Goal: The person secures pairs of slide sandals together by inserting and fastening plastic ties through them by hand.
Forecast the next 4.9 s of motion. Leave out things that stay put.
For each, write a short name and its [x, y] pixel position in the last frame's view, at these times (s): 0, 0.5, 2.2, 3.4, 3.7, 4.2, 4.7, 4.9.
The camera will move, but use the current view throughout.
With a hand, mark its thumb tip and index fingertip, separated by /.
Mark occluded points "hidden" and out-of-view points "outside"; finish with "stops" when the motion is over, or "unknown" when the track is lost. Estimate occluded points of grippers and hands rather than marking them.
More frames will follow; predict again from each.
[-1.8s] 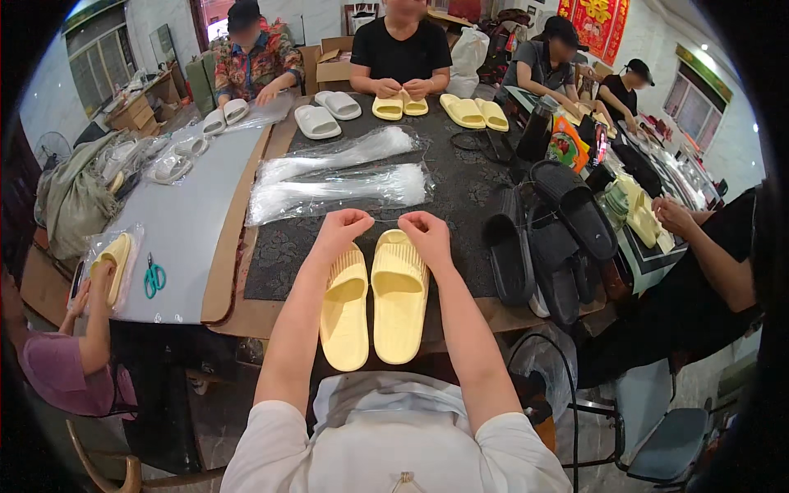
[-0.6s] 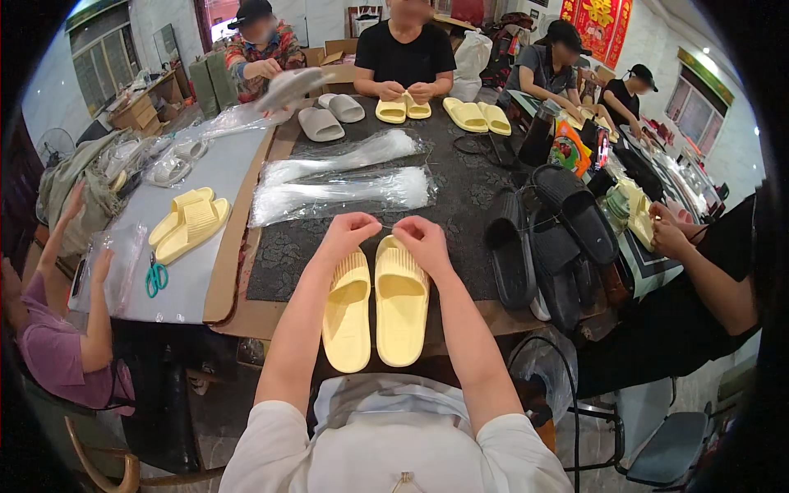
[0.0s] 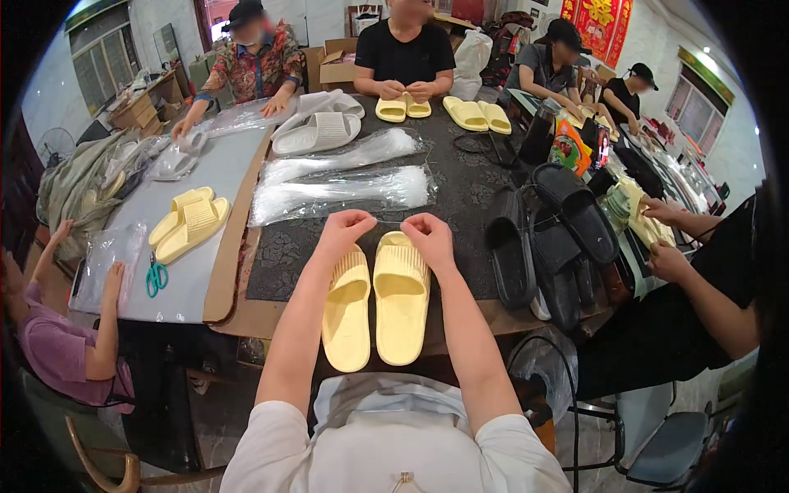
yellow slide sandal: [346, 309] [346, 309] [346, 309] [547, 210] [529, 223] [516, 258] stops
yellow slide sandal: [401, 298] [401, 298] [401, 298] [589, 193] [573, 206] [566, 213] stops
yellow slide sandal: [179, 213] [179, 213] [156, 234] [316, 271] [323, 270] [338, 270] [370, 299] [363, 302]
yellow slide sandal: [194, 229] [194, 229] [209, 218] [365, 255] [391, 273] [385, 280] [417, 282] [414, 286]
left hand: [375, 222]/[374, 222] [376, 229]/[375, 228] [199, 214]/[202, 203] [404, 304]/[400, 254] [391, 311]/[392, 282] [336, 288]/[320, 264] [364, 279]/[351, 267] [379, 238]/[374, 228]
right hand: [400, 230]/[402, 227] [396, 230]/[399, 229] [391, 282]/[396, 278] [573, 195]/[580, 198] [547, 211]/[568, 201] [458, 250]/[473, 230] [424, 277]/[444, 252] [423, 276]/[442, 256]

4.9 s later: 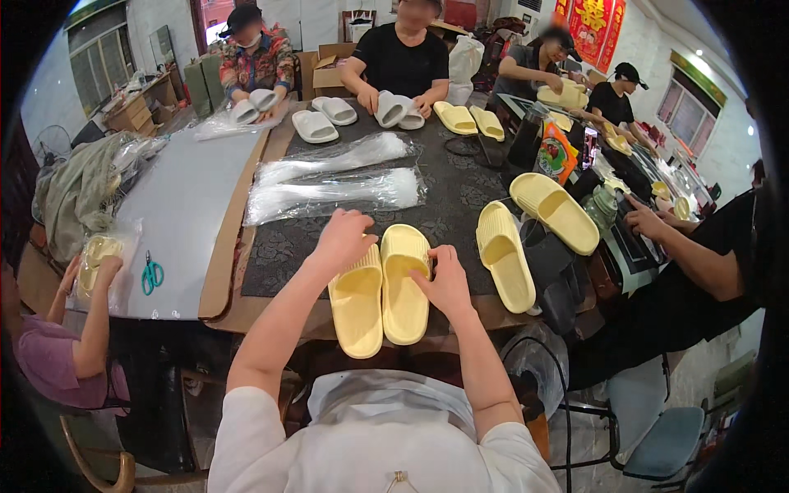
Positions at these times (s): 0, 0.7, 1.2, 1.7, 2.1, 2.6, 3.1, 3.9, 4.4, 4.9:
left hand: [372, 236]/[367, 226] [348, 210]/[349, 207] [369, 216]/[370, 210] [372, 219]/[370, 214] stops
right hand: [415, 274]/[433, 254] [394, 231]/[402, 222] [381, 214]/[383, 207] [389, 214]/[389, 214] [396, 212]/[397, 212] [387, 220]/[389, 221] [394, 215]/[395, 215] [396, 210]/[396, 212] [389, 216]/[391, 217] [389, 215]/[391, 219]

